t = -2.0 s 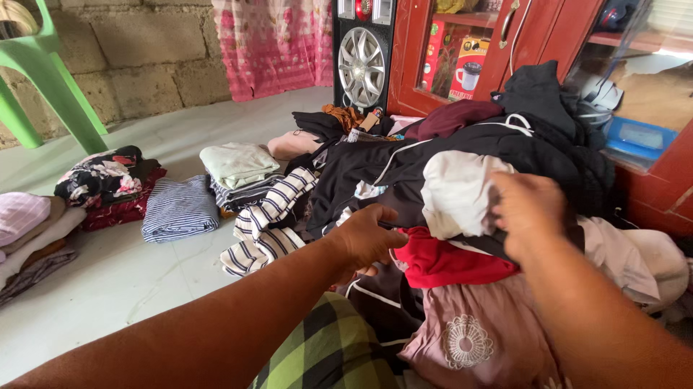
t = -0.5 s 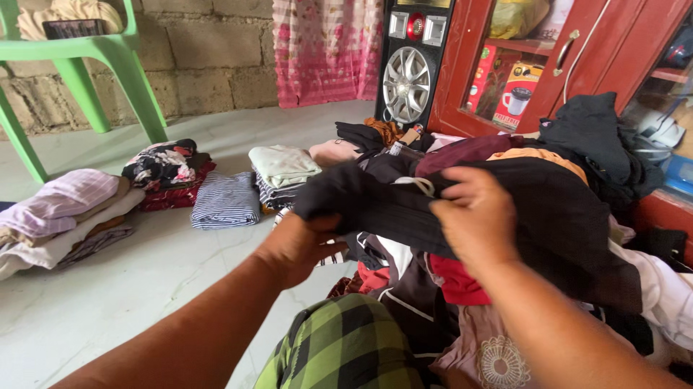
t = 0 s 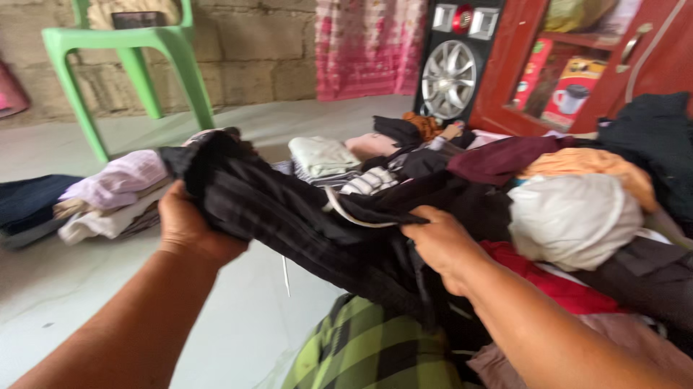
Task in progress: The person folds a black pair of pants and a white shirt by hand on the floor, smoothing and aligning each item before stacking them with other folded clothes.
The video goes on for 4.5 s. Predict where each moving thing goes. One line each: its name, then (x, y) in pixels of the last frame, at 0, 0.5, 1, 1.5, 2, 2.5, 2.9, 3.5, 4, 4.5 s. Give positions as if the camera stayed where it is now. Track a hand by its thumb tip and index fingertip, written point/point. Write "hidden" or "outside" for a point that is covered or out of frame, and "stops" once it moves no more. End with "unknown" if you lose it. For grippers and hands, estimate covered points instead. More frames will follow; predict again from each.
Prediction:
black drawstring pants: (319, 232) (180, 313) (225, 358) (211, 312) (199, 346) (214, 367) (213, 356) (258, 315) (275, 310) (212, 308)
left hand: (201, 166)/(237, 142) (5, 278)/(51, 272) (157, 368)/(168, 344) (3, 342)/(27, 332) outside (51, 320)/(82, 316) (170, 268)/(198, 272) (171, 361)/(181, 340) (185, 361)/(189, 345) outside
right hand: (404, 227)/(401, 214) (181, 285)/(163, 294) (252, 290)/(259, 286) (301, 308)/(306, 246) (271, 373)/(259, 318) outside/(251, 385) (175, 304)/(185, 275) (298, 211)/(290, 199) (325, 218)/(316, 206) (345, 200)/(339, 185)

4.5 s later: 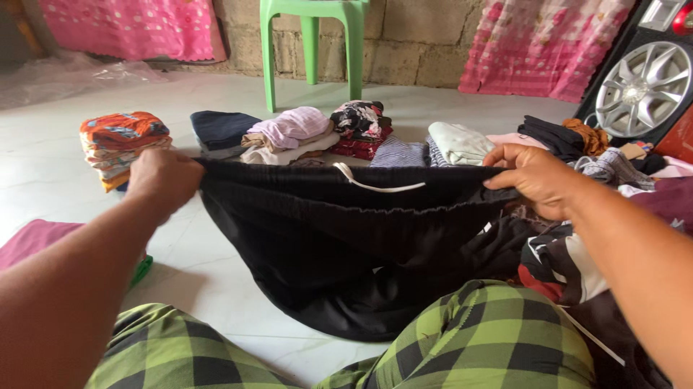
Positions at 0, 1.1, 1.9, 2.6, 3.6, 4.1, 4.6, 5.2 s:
black drawstring pants: (346, 249) (339, 237) (362, 211) (355, 242) (355, 228) (344, 265) (334, 263) (326, 250)
left hand: (196, 168)/(194, 171) (202, 184)/(200, 184) (208, 118)/(218, 122) (230, 211)/(233, 187) (173, 156)/(162, 140) (347, 165)/(361, 144) (325, 151)/(337, 145) (276, 139)/(289, 135)
right hand: (485, 184)/(482, 168) (482, 149)/(472, 141) (497, 115)/(493, 106) (532, 160)/(512, 153) (546, 161)/(542, 135) (367, 157)/(358, 136) (395, 185)/(392, 197) (366, 229)/(356, 223)

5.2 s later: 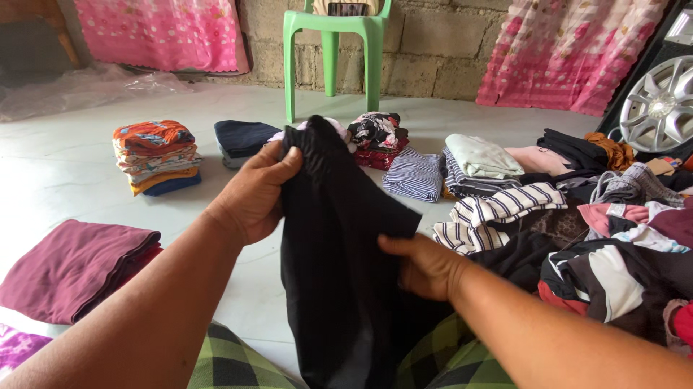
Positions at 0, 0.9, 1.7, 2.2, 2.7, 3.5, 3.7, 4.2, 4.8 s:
black drawstring pants: (341, 259) (346, 263) (297, 258) (273, 231) (275, 237) (299, 229) (315, 225) (321, 228) (353, 241)
left hand: (297, 151)/(309, 147) (292, 225)/(275, 153) (236, 170)/(229, 153) (198, 142)/(194, 122) (198, 137)/(195, 121) (194, 142)/(182, 140) (199, 149)/(176, 159) (197, 143)/(173, 153) (288, 103)/(261, 66)
right hand: (380, 239)/(369, 233) (347, 187)/(344, 164) (393, 255)/(388, 259) (343, 258)/(336, 256) (335, 252)/(316, 272) (384, 202)/(382, 192) (413, 183)/(410, 176) (423, 173)/(414, 175) (427, 229)/(416, 236)

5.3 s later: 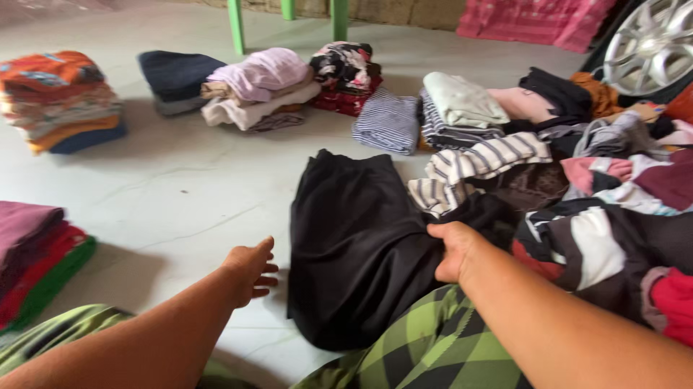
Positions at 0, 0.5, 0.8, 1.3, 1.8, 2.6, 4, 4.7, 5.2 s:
black drawstring pants: (357, 249) (371, 245) (353, 216) (309, 138) (308, 142) (276, 176) (341, 138) (332, 109) (330, 139)
left hand: (272, 242)/(273, 260) (309, 226)/(311, 238) (259, 158)/(280, 172) (181, 26)/(197, 26) outside/(214, 2) (218, 16)/(246, 26) outside outside outside
right hand: (425, 226)/(411, 234) (441, 217)/(424, 224) (432, 158)/(414, 164) (440, 44)/(406, 54) (438, 31)/(426, 44) (360, 174)/(352, 186) outside outside outside

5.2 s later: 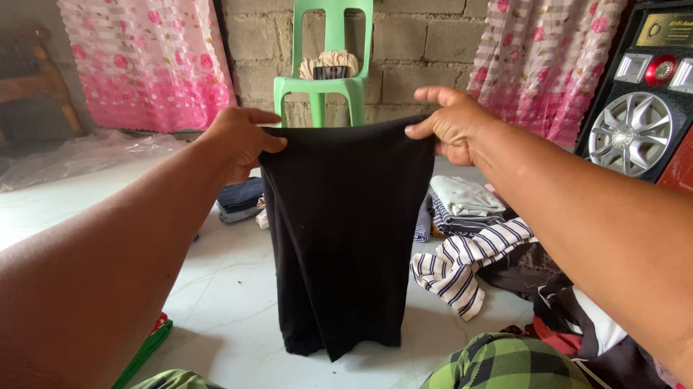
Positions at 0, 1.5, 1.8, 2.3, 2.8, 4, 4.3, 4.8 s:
black drawstring pants: (341, 227) (293, 231) (234, 196) (368, 330) (365, 333) (327, 338) (307, 337) (324, 344)
left hand: (285, 138)/(280, 113) (198, 140)/(186, 132) (216, 90)/(203, 75) (397, 269)/(389, 247) (281, 296)/(250, 295) (301, 331)/(290, 302) (361, 323)/(353, 304) (225, 334)/(201, 339)
right hand: (407, 131)/(414, 92) (316, 165)/(316, 160) (291, 151)/(275, 159) (423, 319)/(424, 336) (464, 323)/(486, 341) (412, 326)/(414, 336) (415, 330)/(424, 312) (410, 334)/(420, 308)

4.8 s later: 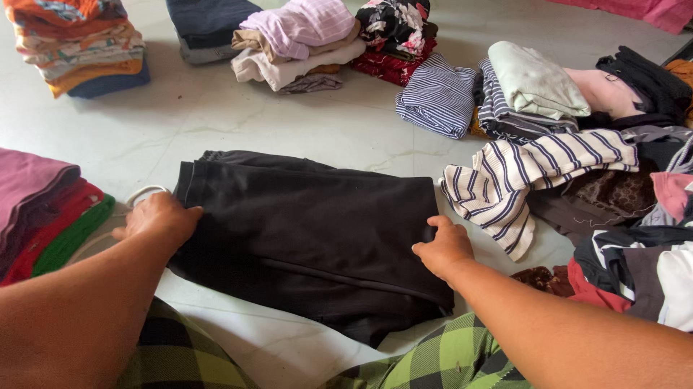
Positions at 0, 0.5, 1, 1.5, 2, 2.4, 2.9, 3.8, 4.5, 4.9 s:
black drawstring pants: (314, 243) (314, 242) (310, 240) (308, 242) (388, 250) (491, 232) (425, 219) (322, 248) (321, 245) (321, 240)
left hand: (198, 215)/(169, 215) (205, 208)/(176, 206) (206, 197)/(182, 200) (207, 195)/(199, 202) (497, 135)/(494, 115) (592, 78)/(595, 108) (461, 277)/(461, 267) (289, 221)/(285, 219) (247, 224)/(222, 195) (216, 209)/(200, 173)
right hand: (415, 248)/(432, 221) (421, 250)/(436, 225) (421, 249)/(435, 224) (421, 246)/(437, 221) (552, 128)/(491, 139) outside outside (407, 245)/(420, 221) (442, 257)/(458, 260) (436, 263)/(437, 264)

